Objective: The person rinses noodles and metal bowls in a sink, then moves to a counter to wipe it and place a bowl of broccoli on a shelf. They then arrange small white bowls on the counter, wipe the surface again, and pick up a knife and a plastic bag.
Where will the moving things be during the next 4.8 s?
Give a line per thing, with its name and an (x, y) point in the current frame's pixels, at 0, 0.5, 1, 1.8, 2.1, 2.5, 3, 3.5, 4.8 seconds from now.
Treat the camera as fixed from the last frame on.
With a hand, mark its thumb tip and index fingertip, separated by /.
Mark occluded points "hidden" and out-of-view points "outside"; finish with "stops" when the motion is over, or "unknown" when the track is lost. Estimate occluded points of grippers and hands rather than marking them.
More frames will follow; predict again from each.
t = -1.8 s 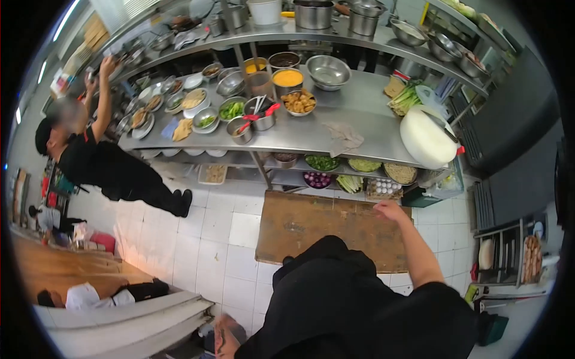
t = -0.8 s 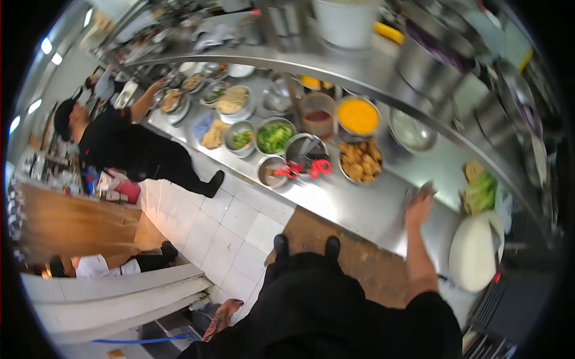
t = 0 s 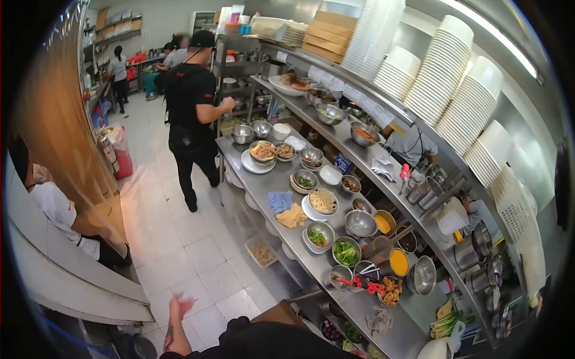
left hand: (184, 295)/(190, 294) (162, 293)/(163, 295) (185, 302)/(180, 297) (172, 211)/(172, 213) (179, 202)/(180, 204) (168, 238)/(167, 241) (179, 221)/(181, 224) (175, 225)/(175, 229) (178, 222)/(178, 222)
right hand: (356, 346)/(357, 347) (315, 309)/(316, 311) (278, 221)/(281, 213) (274, 218)/(284, 207) (269, 226)/(283, 215) (267, 228)/(282, 216) (274, 223)/(281, 220) (270, 223)/(283, 217) (276, 221)/(278, 222)

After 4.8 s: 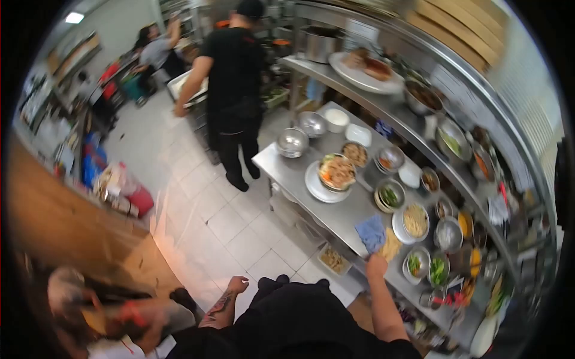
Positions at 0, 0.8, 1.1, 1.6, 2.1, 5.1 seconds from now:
left hand: (249, 281)/(247, 278) (220, 246)/(219, 241) (230, 189)/(231, 182) (184, 255)/(182, 257) (168, 186)/(169, 189) (232, 118)/(235, 120)
right hand: (371, 258)/(372, 258) (301, 201)/(303, 207) (322, 128)/(326, 129) (323, 130)/(327, 135) (319, 127)/(316, 131) (217, 217)/(215, 217)

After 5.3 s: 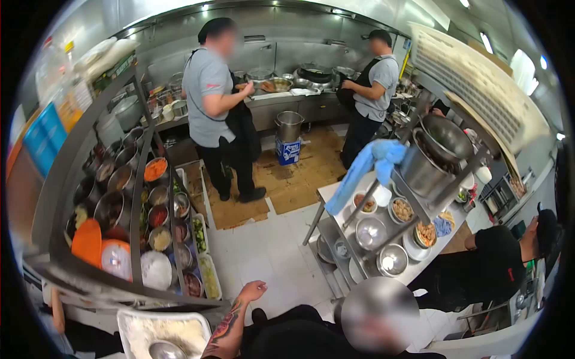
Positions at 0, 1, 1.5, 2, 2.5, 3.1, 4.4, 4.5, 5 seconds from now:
small steel bowl: hidden (237, 209) (234, 239) (222, 240) (218, 236) (213, 194) (86, 242) (84, 241) (180, 184)
handful of broccoli florets: hidden hidden hidden hidden (206, 231) (213, 193) (85, 244) (84, 244) (179, 182)
left hand: (266, 285)/(264, 282) (222, 232)/(224, 232) (202, 233)/(192, 238) (203, 235)/(192, 237) (209, 223)/(203, 225) (221, 261)/(217, 258) (252, 347)/(257, 347) (248, 344)/(253, 344) (222, 295)/(226, 300)
right hand: (362, 321)/(359, 323) (244, 200)/(244, 200) (238, 231)/(237, 230) (226, 232)/(226, 231) (224, 233)/(223, 228) (215, 177)/(212, 177) (72, 193)/(83, 207) (78, 211)/(82, 211) (200, 167)/(203, 163)

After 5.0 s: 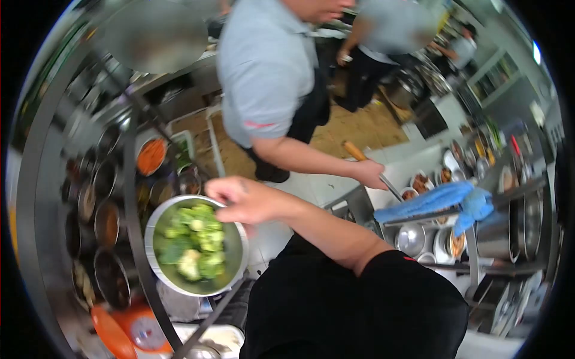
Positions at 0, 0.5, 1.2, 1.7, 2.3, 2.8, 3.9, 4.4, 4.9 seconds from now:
small steel bowl: (196, 245) (397, 149) (344, 210) (424, 147) (427, 159) stops
small steel bowl: (426, 259) (426, 259) (426, 259) (426, 259) (426, 259) (426, 259) (426, 269) (406, 289) (382, 285)
handful of broccoli florets: (192, 242) (398, 147) (343, 211) (423, 148) (427, 158) stops
left hand: (246, 285)/(250, 287) (253, 248)/(250, 251) (239, 225)/(237, 226) (236, 208)/(236, 214) (245, 202)/(244, 207) (290, 172)/(292, 163) (354, 235)/(359, 230) (398, 280)/(398, 275) (378, 292)/(380, 283)
right hand: (222, 214)/(226, 206) (420, 163)/(424, 165) (360, 219)/(362, 221) (420, 152)/(420, 155) (399, 143)/(400, 140) (376, 265)/(373, 264) (432, 282)/(433, 283) (411, 304)/(412, 306) (406, 322)/(400, 316)

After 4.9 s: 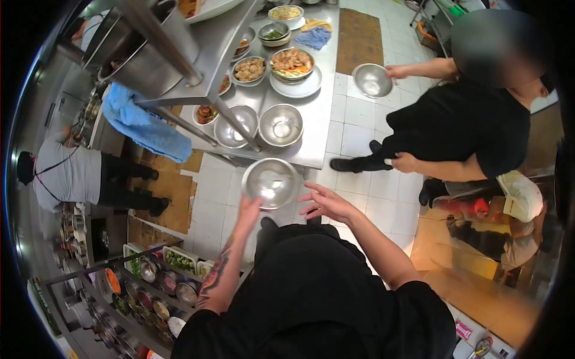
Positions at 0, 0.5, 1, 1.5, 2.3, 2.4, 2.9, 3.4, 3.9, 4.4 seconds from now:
small steel bowl: (270, 183) (344, 155) (298, 114) (279, 125) stops
left hand: (260, 197)/(258, 186) (257, 212)/(249, 204) (265, 222)/(260, 214) (267, 224)/(260, 214) (280, 238)/(277, 238) (285, 252)/(282, 254) (319, 270)/(317, 270) (317, 266)/(312, 263) (320, 277)/(312, 273) (355, 245)/(346, 240)
right hand: (311, 192)/(306, 191) (357, 161)/(359, 144) (311, 129)/(314, 120) (395, 259)/(395, 258) (402, 215)/(401, 209) (404, 201)/(403, 194) (381, 181)/(377, 175) (409, 199)/(410, 197) (421, 220)/(427, 219) (440, 193)/(439, 194)

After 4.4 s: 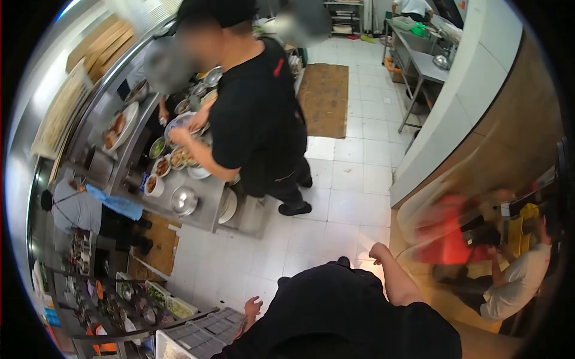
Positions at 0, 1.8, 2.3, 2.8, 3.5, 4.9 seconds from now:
grey wiping rag: hidden (268, 41) (271, 44) (251, 46) (265, 37) (274, 38)
left hand: (263, 300)/(258, 294) (289, 57)/(289, 55) (272, 45)/(266, 46) (254, 47)/(248, 47) (266, 39)/(261, 38) (317, 57)/(312, 60)
right hand: (372, 252)/(373, 253) (356, 69)/(355, 71) (364, 63)/(365, 64) (322, 29)/(322, 30) (284, 11)/(283, 12) (278, 25)/(275, 25)

